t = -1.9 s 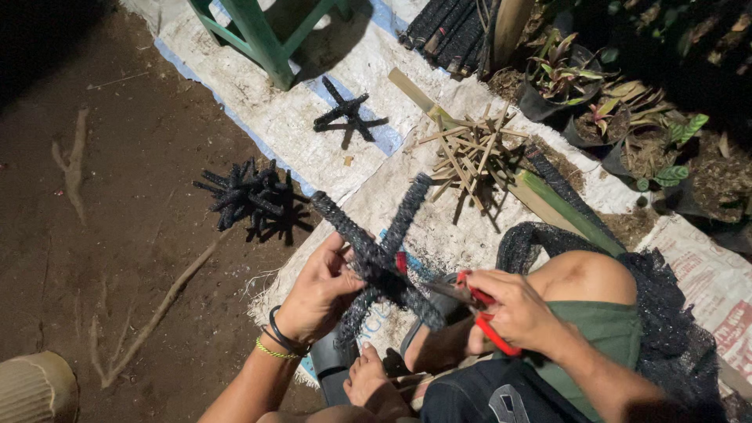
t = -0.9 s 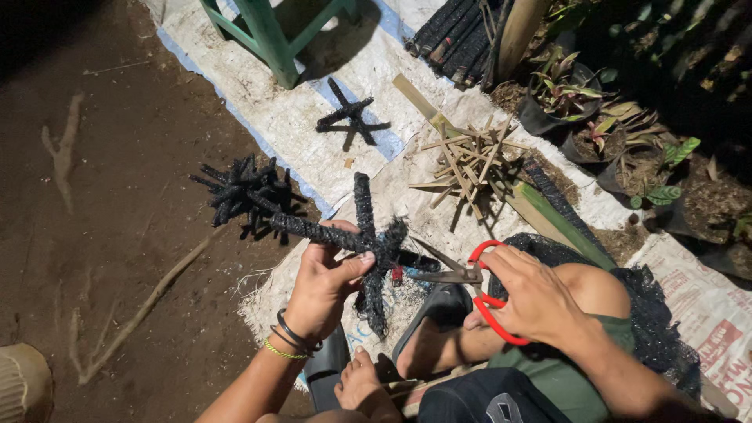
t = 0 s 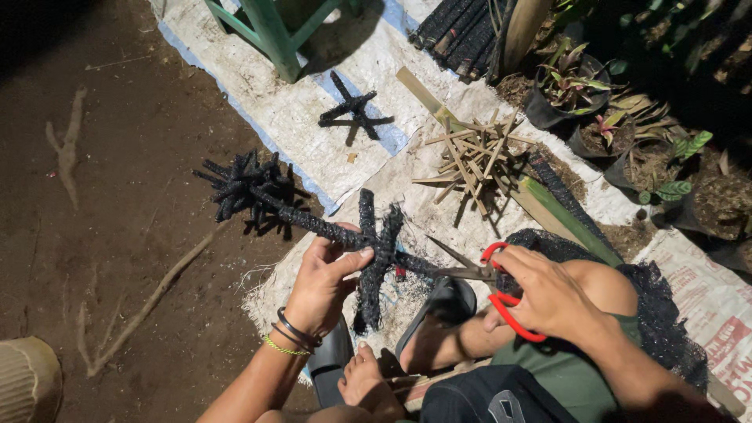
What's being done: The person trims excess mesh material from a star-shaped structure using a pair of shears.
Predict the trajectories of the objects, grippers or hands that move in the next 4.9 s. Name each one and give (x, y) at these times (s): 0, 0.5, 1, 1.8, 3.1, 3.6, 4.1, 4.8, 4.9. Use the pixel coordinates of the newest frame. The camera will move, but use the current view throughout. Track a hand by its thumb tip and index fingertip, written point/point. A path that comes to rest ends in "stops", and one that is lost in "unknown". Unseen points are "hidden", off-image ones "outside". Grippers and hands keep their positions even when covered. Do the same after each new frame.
black mesh-wrapped star structure: (376, 249) (374, 267) (386, 262) (380, 273) (384, 277) (385, 278) (386, 281) (406, 286) (413, 269)
red-handled shears: (486, 275) (491, 260) (463, 302) (470, 282) (461, 290) (461, 290) (467, 292) (477, 240) (493, 235)
left hand: (365, 255)/(354, 236) (367, 249)/(372, 244) (379, 256)/(381, 237) (382, 266)/(386, 242) (385, 267)/(389, 245) (385, 268)/(389, 244) (386, 271)/(389, 246) (389, 260)/(396, 255) (365, 258)/(360, 236)
right hand: (488, 317)/(496, 266) (472, 302)/(500, 248) (458, 325)/(451, 288) (467, 336)/(475, 264) (451, 341)/(471, 286) (451, 337)/(478, 296) (454, 328)/(470, 288) (436, 282)/(444, 254) (443, 261)/(460, 238)

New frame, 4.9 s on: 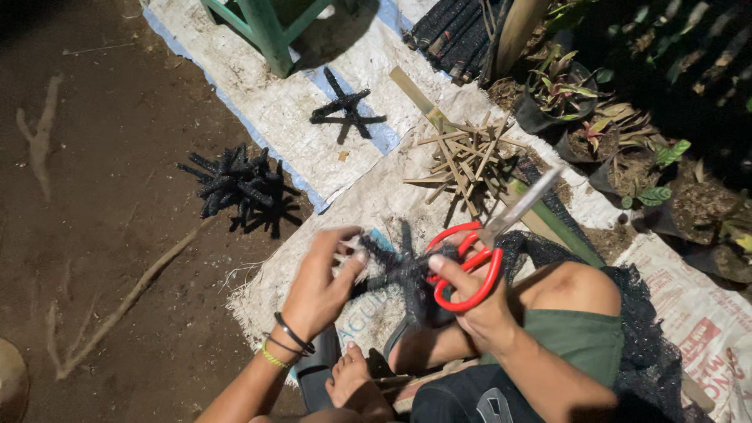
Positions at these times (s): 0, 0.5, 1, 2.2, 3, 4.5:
black mesh-wrapped star structure: (407, 270) (394, 251) (368, 242) (374, 261) (384, 273) (391, 282)
red-handled shears: (486, 237) (487, 243) (480, 271) (479, 283) (475, 291) (472, 309)
left hand: (360, 259)/(354, 237) (376, 260)/(381, 239) (347, 253)/(344, 234) (355, 272)/(356, 251) (370, 281)/(370, 260) (375, 280)/(381, 262)
right hand: (437, 262)/(453, 240) (435, 270)/(451, 247) (459, 319)/(486, 248) (478, 333)/(489, 268) (482, 327)/(490, 279) (475, 347)/(496, 309)

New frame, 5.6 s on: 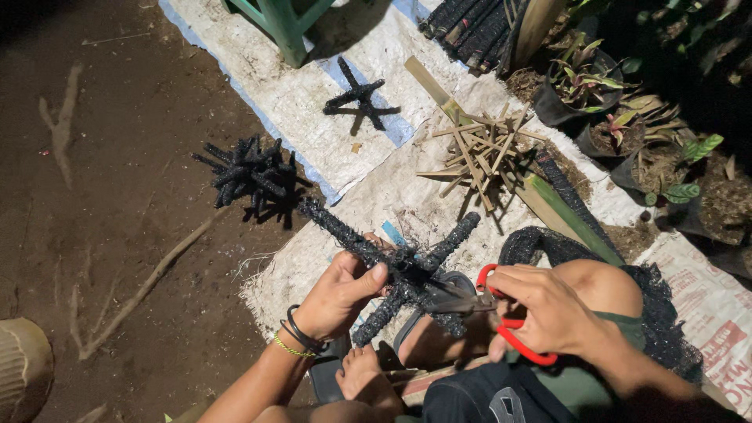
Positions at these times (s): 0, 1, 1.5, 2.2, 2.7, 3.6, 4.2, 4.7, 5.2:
black mesh-wrapped star structure: (407, 271) (387, 256) (390, 258) (393, 264) (390, 259) stops
red-handled shears: (484, 302) (479, 286) (479, 290) (477, 294) (473, 291) (462, 283) (466, 282) stops
left hand: (387, 267)/(393, 274) (371, 247)/(374, 245) (376, 246)/(377, 246) (370, 248)/(384, 252) (365, 248)/(390, 252) (381, 256)/(400, 246) (367, 243)/(397, 238) (364, 244)/(392, 240) (360, 245)/(385, 245)
right hand: (488, 356)/(499, 297) (486, 308)/(496, 273) (487, 315)/(493, 279) (473, 331)/(486, 290) (465, 328)/(487, 273) (461, 301)/(481, 264) (456, 321)/(481, 269) (459, 326)/(485, 278) (464, 328)/(480, 278)

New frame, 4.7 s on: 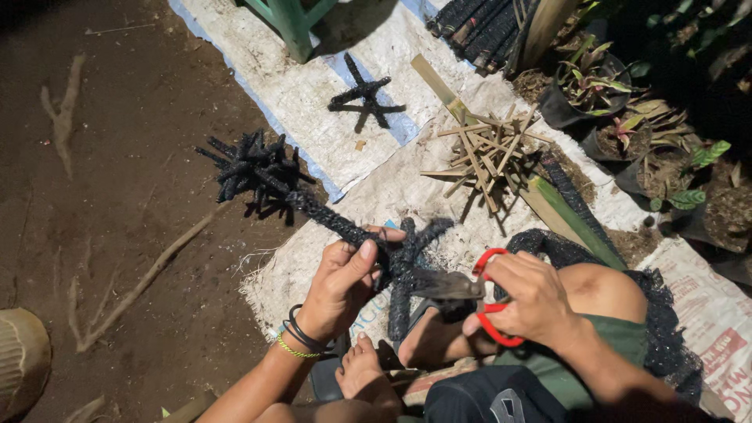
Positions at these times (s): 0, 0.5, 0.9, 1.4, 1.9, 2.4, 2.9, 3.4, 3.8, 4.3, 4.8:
red-handled shears: (475, 289) (475, 288) (476, 286) (468, 286) (477, 284) (499, 286) (488, 297) stops
left hand: (374, 241)/(402, 238) (369, 243)/(394, 243) (379, 244)/(402, 243) (385, 248)/(407, 248) (375, 243)/(398, 243) (362, 236)/(383, 234) (366, 249)/(385, 245) (371, 242)/(386, 238) (366, 241)/(380, 237) (366, 241)/(382, 236) (374, 244)/(385, 234)
right hand: (466, 327)/(493, 280) (470, 329)/(488, 280) (464, 329)/(487, 272) (456, 328)/(481, 279) (462, 322)/(490, 281) (490, 328)/(503, 267) (478, 353)/(492, 290) (483, 319)/(500, 280) (482, 331)/(499, 295) (497, 319)/(498, 282) (488, 339)/(501, 286)

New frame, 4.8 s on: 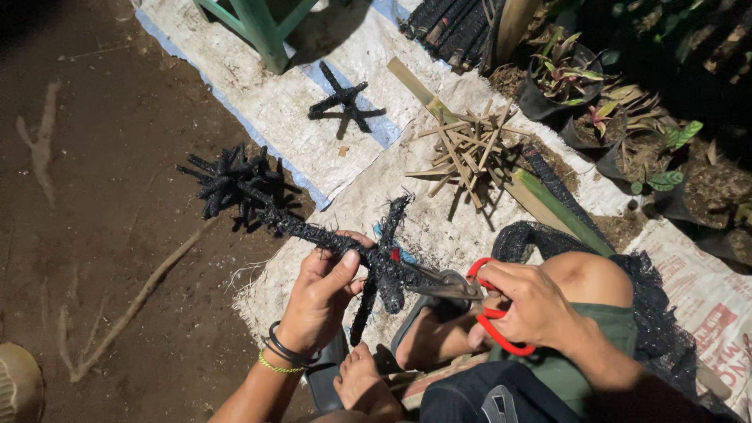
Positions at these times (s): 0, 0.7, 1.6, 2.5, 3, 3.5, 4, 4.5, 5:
black mesh-wrapped star structure: (381, 260) (369, 258) (373, 261) (373, 268) (376, 270) (376, 273) (375, 276) (375, 279) (380, 280)
red-handled shears: (474, 293) (490, 273) (470, 275) (480, 288) (477, 288) (478, 293) (477, 300) stops
left hand: (352, 254)/(363, 242) (341, 243)/(351, 247) (346, 244)/(346, 247) (350, 252)/(339, 252) (355, 251)/(348, 254) (357, 251)/(356, 255) (358, 248)/(366, 247) (361, 252)/(365, 256) (366, 255)/(367, 257)
right hand: (473, 337)/(481, 284) (481, 309)/(502, 260) (460, 309)/(486, 255) (476, 328)/(495, 281) (481, 319)/(498, 284) (483, 314)/(493, 291) (483, 337)/(497, 298) (474, 338)/(493, 302) (481, 322)/(499, 305)

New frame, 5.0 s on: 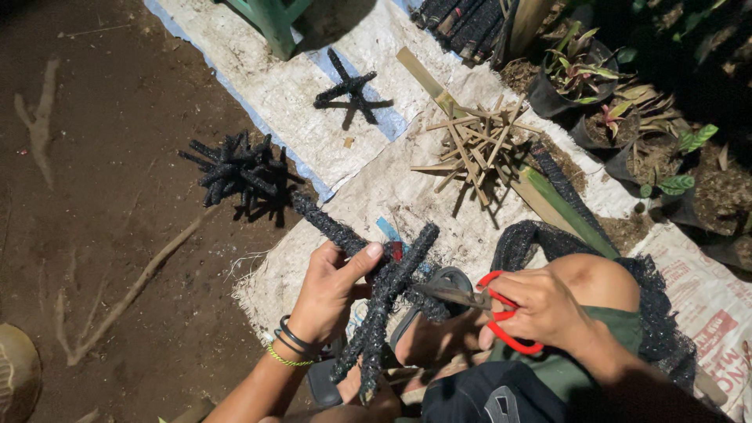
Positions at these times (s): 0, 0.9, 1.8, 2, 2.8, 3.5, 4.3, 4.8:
black mesh-wrapped star structure: (387, 275) (392, 293) (383, 284) (382, 279) (379, 271) (364, 241) (359, 247) (362, 253)
red-handled shears: (481, 301) (473, 309) (464, 293) (458, 285) (449, 282) (486, 255) (440, 299) (439, 302)
left hand: (375, 249)/(374, 251) (392, 260)/(391, 269) (377, 252)/(378, 248) (378, 244)/(370, 238) (369, 241)/(358, 230) (329, 240)/(323, 239) (324, 246)/(316, 246) (329, 253)/(321, 250)
right hand: (486, 322)/(505, 305) (473, 349)/(494, 307) (444, 315)/(484, 287) (441, 306)/(480, 280) (436, 299)/(466, 280) (506, 292)/(462, 288) (473, 316)/(428, 310) (475, 314)/(434, 333)

